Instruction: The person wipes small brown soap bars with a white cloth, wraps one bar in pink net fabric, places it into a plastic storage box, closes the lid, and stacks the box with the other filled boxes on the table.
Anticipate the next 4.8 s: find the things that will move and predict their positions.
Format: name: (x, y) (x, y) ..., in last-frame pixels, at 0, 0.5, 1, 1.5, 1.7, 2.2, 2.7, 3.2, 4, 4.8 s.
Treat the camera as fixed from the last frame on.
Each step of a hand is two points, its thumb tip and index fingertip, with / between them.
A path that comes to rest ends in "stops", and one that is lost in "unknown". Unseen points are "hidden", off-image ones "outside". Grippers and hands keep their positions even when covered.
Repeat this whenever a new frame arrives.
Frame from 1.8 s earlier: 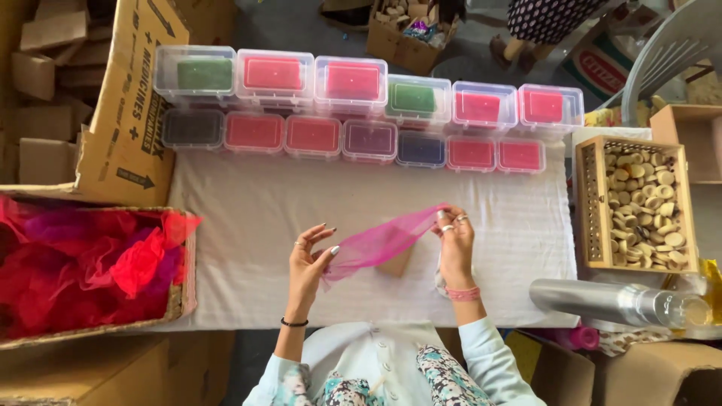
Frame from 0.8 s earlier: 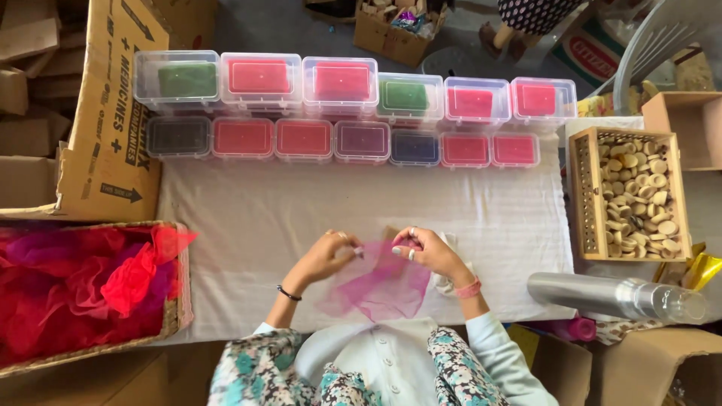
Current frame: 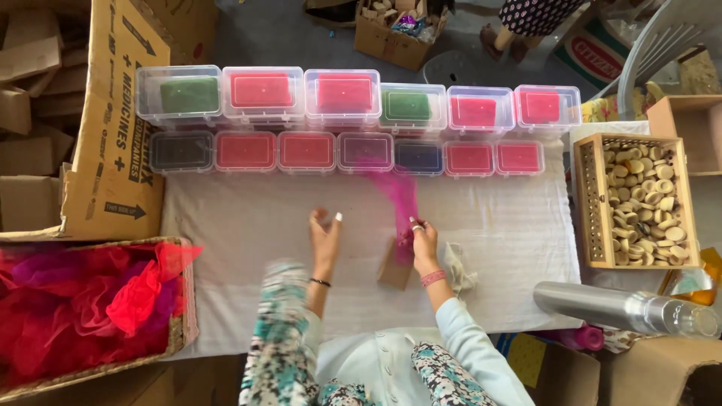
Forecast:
pink net fabric: (398, 205) (388, 209) (361, 218) (373, 210) (370, 215) (365, 216) (362, 217) (368, 217) (356, 222) (345, 219)
brown soap bar: (395, 266) (391, 264) (388, 262) (385, 260) (389, 260) (394, 265) (393, 265) (399, 274) (400, 285) (359, 241)
left hand: (338, 217)/(321, 208) (371, 233)/(363, 221) (321, 212)/(328, 214) (384, 250)/(358, 233) (359, 251)/(352, 241) (348, 256)/(339, 246) (347, 256)/(338, 246) (345, 257)/(337, 246) (334, 265)/(333, 264) (325, 273)/(325, 270)
right hand: (413, 219)/(411, 221) (376, 254)/(374, 243) (373, 266)/(379, 236) (375, 267)/(383, 234) (373, 267)/(393, 230) (389, 286)/(403, 234) (388, 286)/(401, 234) (386, 288)/(417, 250) (414, 297)/(399, 267) (371, 245)/(381, 209)

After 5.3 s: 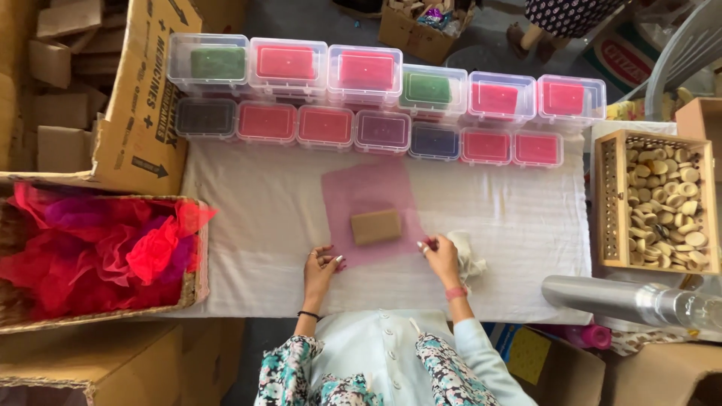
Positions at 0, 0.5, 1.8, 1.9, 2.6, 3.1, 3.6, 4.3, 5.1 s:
pink net fabric: (371, 209) (382, 220) (384, 222) (384, 221) (384, 223) (384, 223) (384, 223) (388, 215) (384, 215)
brown soap bar: (376, 227) (386, 246) (391, 246) (394, 244) (383, 238) (383, 235) (383, 235) (389, 233) (389, 233)
left hand: (339, 257)/(331, 247) (354, 272)/(344, 257) (364, 284)/(368, 277) (362, 283)/(364, 279) (363, 288)/(366, 283) (364, 287)/(366, 283) (366, 287)/(366, 282) (360, 240)/(360, 235) (393, 245)/(389, 217)
right hand: (420, 243)/(424, 243) (397, 267)/(407, 236) (392, 268)/(395, 230) (394, 265)/(399, 227) (388, 254)/(384, 222) (386, 252)/(385, 217) (386, 253)/(383, 218) (426, 237)/(424, 235) (422, 219)/(423, 220)

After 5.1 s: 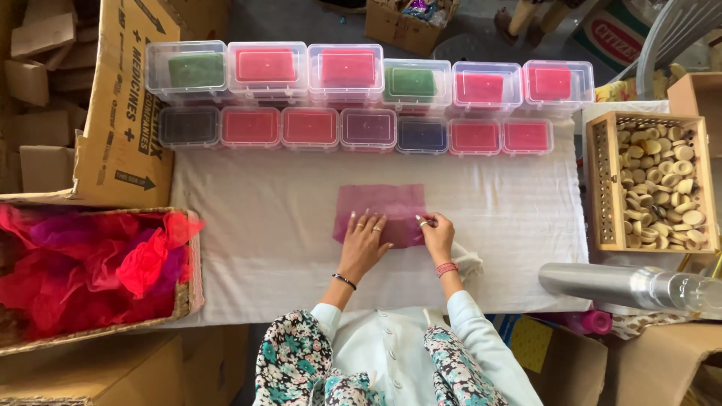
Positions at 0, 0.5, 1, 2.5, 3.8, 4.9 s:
pink net fabric: (381, 214) (380, 217) (379, 221) (381, 236) (384, 255) (376, 253)
brown soap bar: (386, 231) (386, 231) (386, 231) (381, 239) (385, 257) (376, 254)
left hand: (390, 244)/(385, 216) (388, 249)/(377, 218) (387, 248)/(379, 221) (368, 249)/(373, 242) (372, 247)/(369, 237) (362, 238)/(356, 228)
right hand: (419, 216)/(420, 217) (389, 202)/(387, 178) (394, 212)/(392, 207) (395, 254)/(393, 250) (397, 252)/(396, 242) (385, 249)/(385, 243)

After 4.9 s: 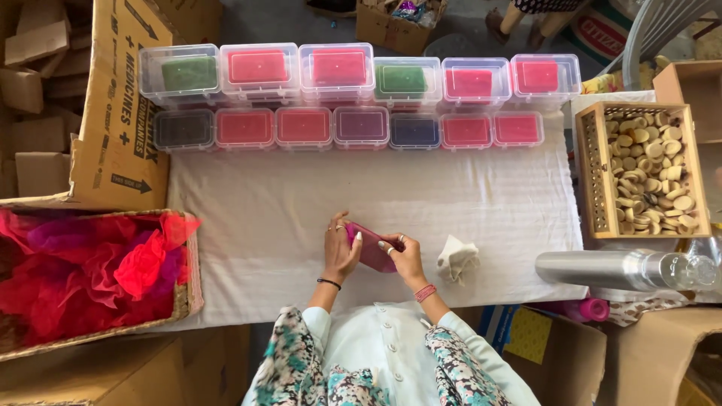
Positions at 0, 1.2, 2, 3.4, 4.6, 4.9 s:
left hand: (357, 232)/(350, 223) (360, 238)/(363, 228) (364, 253)/(364, 220) (350, 256)/(358, 232) (375, 253)/(372, 234) (375, 250)/(364, 233)
right hand: (380, 244)/(380, 238) (392, 240)/(391, 235) (388, 247)/(386, 240) (399, 245)/(389, 237) (398, 241)/(398, 238) (391, 241)/(392, 241)

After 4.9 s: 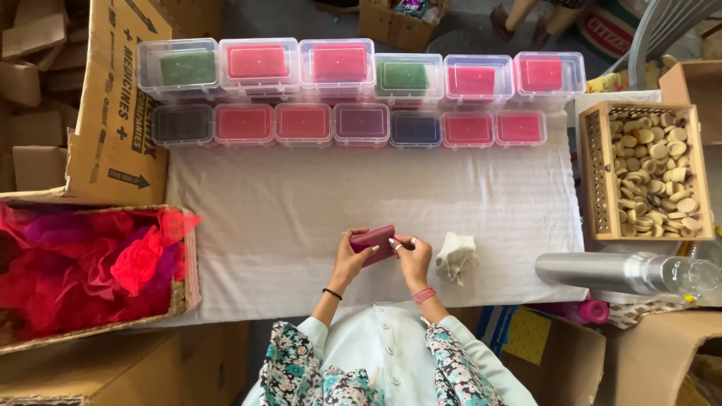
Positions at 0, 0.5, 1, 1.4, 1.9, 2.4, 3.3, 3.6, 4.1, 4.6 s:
pink net fabric: (373, 244) (371, 239) (373, 236) (371, 235) (368, 235) (377, 235) (378, 231) (374, 233) (372, 231) (369, 229)
brown soap bar: (373, 244) (371, 239) (374, 236) (371, 235) (369, 235) (377, 235) (378, 231) (374, 232) (372, 229) (370, 227)
left hand: (377, 248)/(366, 230) (371, 241)/(354, 221) (380, 246)/(357, 220) (377, 248)/(352, 224) (354, 256)/(359, 232) (368, 236)/(366, 223) (371, 226)/(367, 215) (365, 221)/(354, 204) (363, 248)/(344, 227) (363, 247)/(341, 226)
right hand: (393, 239)/(394, 238) (384, 246)/(384, 233) (392, 253)/(383, 232) (399, 252)/(387, 231) (397, 251)/(384, 230) (389, 232)/(387, 221) (390, 221)/(396, 214) (419, 215)/(416, 211) (392, 222)/(391, 216) (386, 218)/(391, 213)

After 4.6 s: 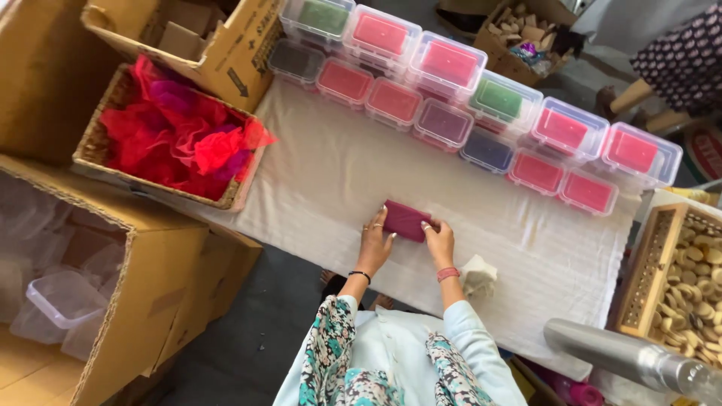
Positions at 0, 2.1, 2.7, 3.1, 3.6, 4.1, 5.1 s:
white cloth: (478, 276) (478, 276) (463, 282) (415, 226) (425, 239) (437, 200) (465, 231)
clear plastic box with hinged lid: hidden (104, 146) (399, 218) (407, 219) (425, 227) (443, 224) (415, 223)
left hand: (393, 235)/(383, 207) (125, 180)/(128, 141) (376, 240)/(383, 206) (380, 220)/(389, 224) (397, 223)/(408, 230) (402, 226)/(411, 224) (391, 229)/(402, 215)
right hand: (424, 222)/(429, 220) (414, 261)/(431, 251) (465, 286)/(472, 272) (388, 253)/(389, 237) (414, 252)/(411, 237) (423, 234)/(420, 213) (452, 236)/(462, 226)

